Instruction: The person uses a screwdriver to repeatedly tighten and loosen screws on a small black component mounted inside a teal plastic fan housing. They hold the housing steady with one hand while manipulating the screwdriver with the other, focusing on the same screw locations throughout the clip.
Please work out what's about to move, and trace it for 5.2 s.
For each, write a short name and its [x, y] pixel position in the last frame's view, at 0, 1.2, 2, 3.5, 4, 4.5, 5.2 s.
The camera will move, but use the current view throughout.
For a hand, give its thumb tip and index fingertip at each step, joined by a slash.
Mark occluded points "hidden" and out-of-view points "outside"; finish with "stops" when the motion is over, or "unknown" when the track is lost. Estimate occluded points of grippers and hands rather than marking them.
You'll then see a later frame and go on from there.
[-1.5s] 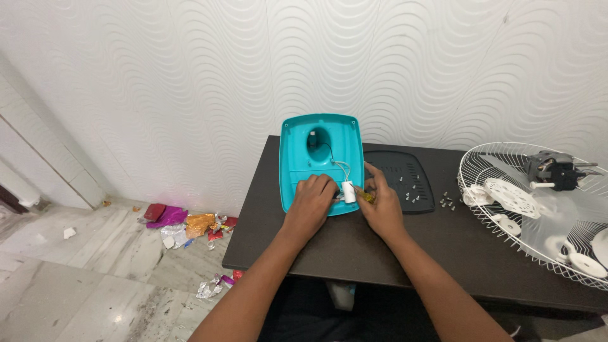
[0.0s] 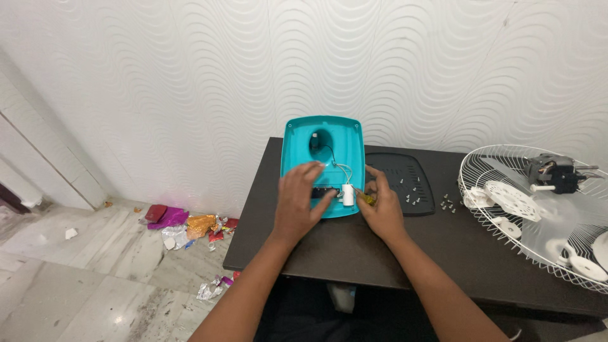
yellow-handled screwdriver: [368, 199] [434, 159] [407, 167] [360, 205] [352, 206] stops
left hand: [332, 194]/[318, 165] [317, 201]/[295, 170] [316, 202]/[294, 170] [316, 193]/[292, 174] stops
right hand: [357, 194]/[368, 167] [419, 159]/[418, 159] [400, 178]/[406, 174] [347, 204]/[346, 194] [345, 208]/[343, 196] [346, 207]/[346, 195] [346, 206]/[347, 198]

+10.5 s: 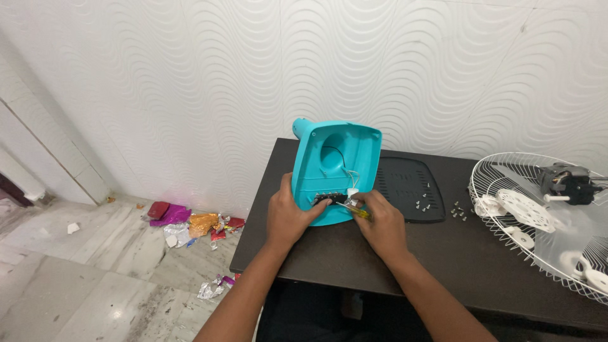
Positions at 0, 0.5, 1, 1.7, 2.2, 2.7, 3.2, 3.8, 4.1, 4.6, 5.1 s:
yellow-handled screwdriver: [355, 210] [354, 207] [355, 209] [360, 205] [356, 207] [349, 215] [350, 214] [353, 211] [391, 203] [437, 228] [438, 232]
right hand: [352, 211]/[356, 199] [352, 209]/[355, 201] [357, 209]/[352, 201] [352, 208]/[353, 201] [354, 207]/[353, 199] [350, 208]/[353, 199] [348, 209]/[352, 201] [350, 210]/[353, 200] [381, 192]/[377, 188] [423, 235]/[432, 225] [424, 240]/[436, 236]

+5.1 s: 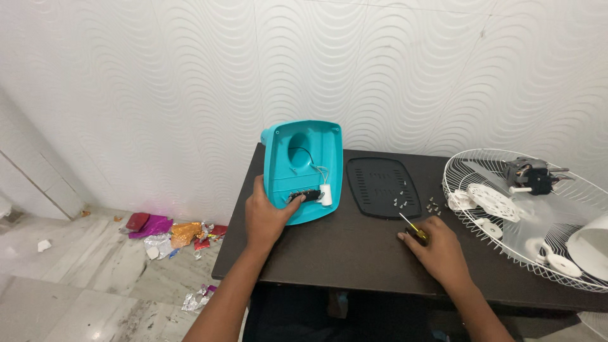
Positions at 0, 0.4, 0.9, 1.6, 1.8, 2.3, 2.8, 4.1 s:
yellow-handled screwdriver: [414, 229] [411, 221] [349, 195] [344, 200] [342, 201] [338, 203] stops
right hand: [401, 237]/[413, 233] [405, 228]/[413, 228] [339, 202]/[337, 196] [334, 204]/[330, 197] [329, 205]/[330, 199] stops

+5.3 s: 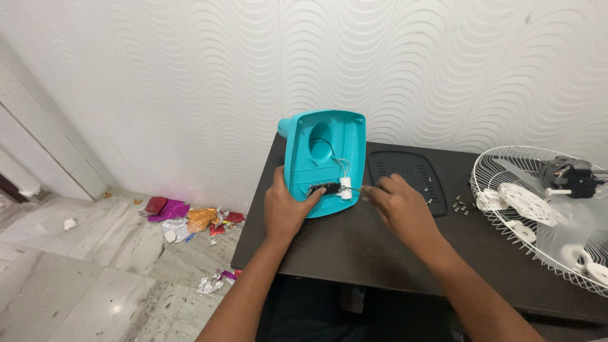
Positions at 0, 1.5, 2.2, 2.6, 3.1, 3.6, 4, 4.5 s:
right hand: [369, 201]/[363, 189] [357, 198]/[372, 200] [360, 200]/[367, 194] [362, 202]/[365, 188] [360, 196]/[372, 200] [358, 197]/[374, 199] [361, 198]/[369, 191] [360, 197]/[366, 191]

